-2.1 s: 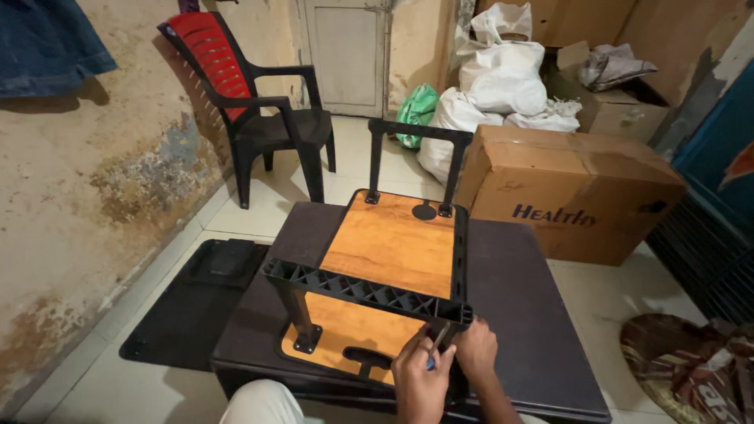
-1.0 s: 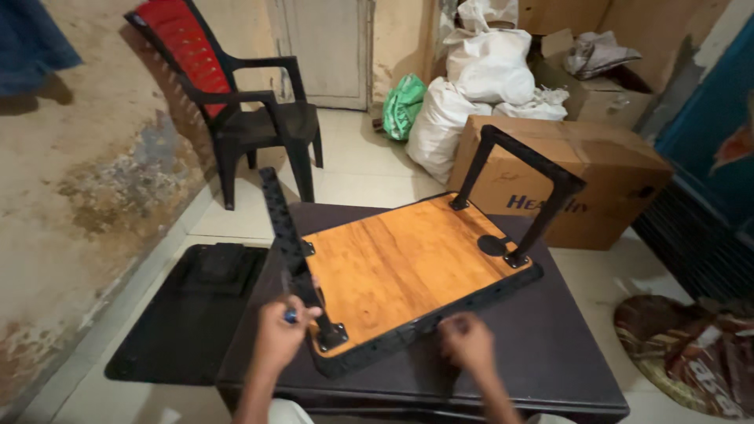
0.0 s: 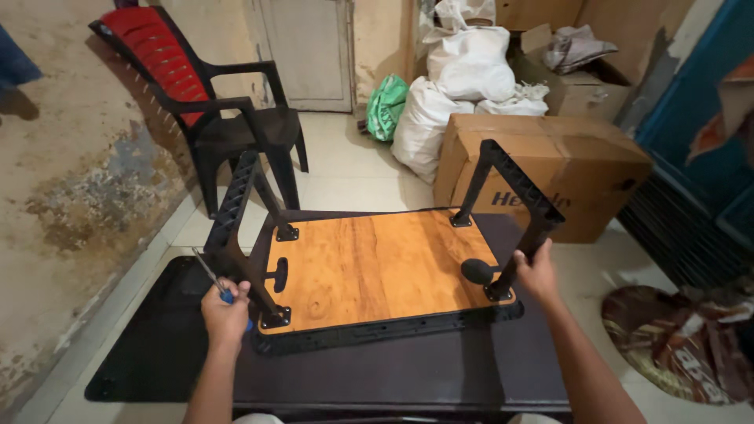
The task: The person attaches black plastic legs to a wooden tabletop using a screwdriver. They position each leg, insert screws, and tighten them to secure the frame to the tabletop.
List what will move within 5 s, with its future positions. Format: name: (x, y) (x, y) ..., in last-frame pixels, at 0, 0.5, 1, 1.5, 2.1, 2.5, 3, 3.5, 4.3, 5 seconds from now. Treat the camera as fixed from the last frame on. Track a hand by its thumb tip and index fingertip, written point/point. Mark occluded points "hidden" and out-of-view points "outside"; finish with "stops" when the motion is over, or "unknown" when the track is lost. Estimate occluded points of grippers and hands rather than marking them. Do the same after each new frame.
wooden lap table with black plastic legs: (379, 269) (380, 280) (376, 293) stops
blue-handled screwdriver: (220, 289) (209, 283) (192, 296) (191, 296) (352, 315) (457, 328) (450, 320) (443, 274) (439, 269) (299, 279)
left hand: (248, 284)/(236, 297) (235, 279)/(225, 289) (217, 287)/(208, 299) (218, 289)/(209, 300) (365, 330)/(357, 314) (462, 343)/(455, 338) (463, 340)/(451, 330) (451, 289)/(442, 288) (453, 290)/(437, 276) (319, 295)/(297, 285)
right hand: (517, 251)/(536, 238) (529, 287)/(549, 267) (531, 315)/(548, 301) (530, 311)/(546, 303) (519, 317)/(542, 313) (514, 325)/(540, 316) (514, 320)/(533, 297) (489, 267)/(500, 249) (479, 262)/(485, 244) (332, 247)/(335, 237)

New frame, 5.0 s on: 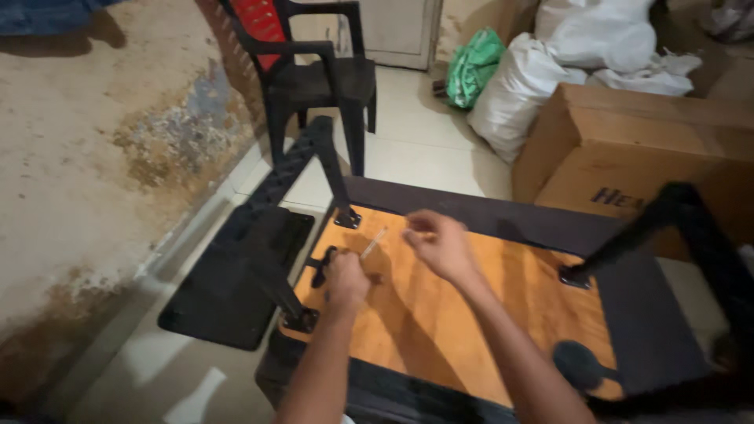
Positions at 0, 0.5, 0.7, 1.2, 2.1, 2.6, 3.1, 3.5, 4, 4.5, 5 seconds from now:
blue-handled screwdriver: (362, 257) (366, 263) (368, 262) (369, 267) (265, 338) (266, 327) (427, 367) (634, 388) stops
left hand: (382, 278)/(359, 263) (385, 284)/(361, 272) (382, 280)/(364, 271) (378, 282)/(363, 270) (297, 342)/(277, 351) (300, 329)/(274, 335) (425, 328)/(429, 350) (582, 354)/(603, 378) (544, 370)/(545, 370) stops
right hand: (407, 232)/(412, 219) (352, 227)/(361, 215) (354, 227)/(361, 215) (351, 219)/(365, 203) (298, 326)/(314, 313) (316, 318)/(326, 286) outside/(477, 390) outside/(730, 401) (702, 418)/(707, 383) (691, 413)/(691, 378) (695, 413)/(693, 378)

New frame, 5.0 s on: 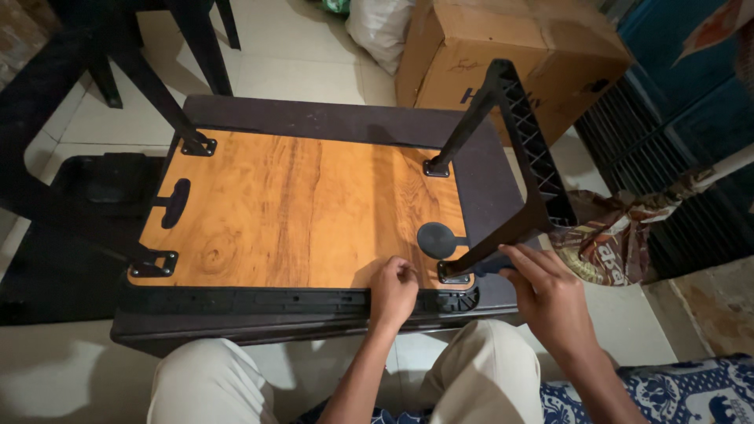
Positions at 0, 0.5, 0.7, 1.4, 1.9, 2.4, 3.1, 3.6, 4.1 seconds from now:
blue-handled screwdriver: (469, 269) (467, 267) (467, 266) (469, 266) (455, 261) stops
left hand: (408, 268)/(411, 268) (409, 268)/(410, 268) (410, 268)/(410, 267) (420, 268)/(416, 267) (440, 286)/(434, 264) (438, 284)/(439, 258) stops
right hand: (505, 271)/(505, 246) (503, 269)/(501, 245) (500, 269)/(497, 244) (495, 267)/(493, 247) (479, 260)/(473, 237) (482, 259)/(477, 238) stops

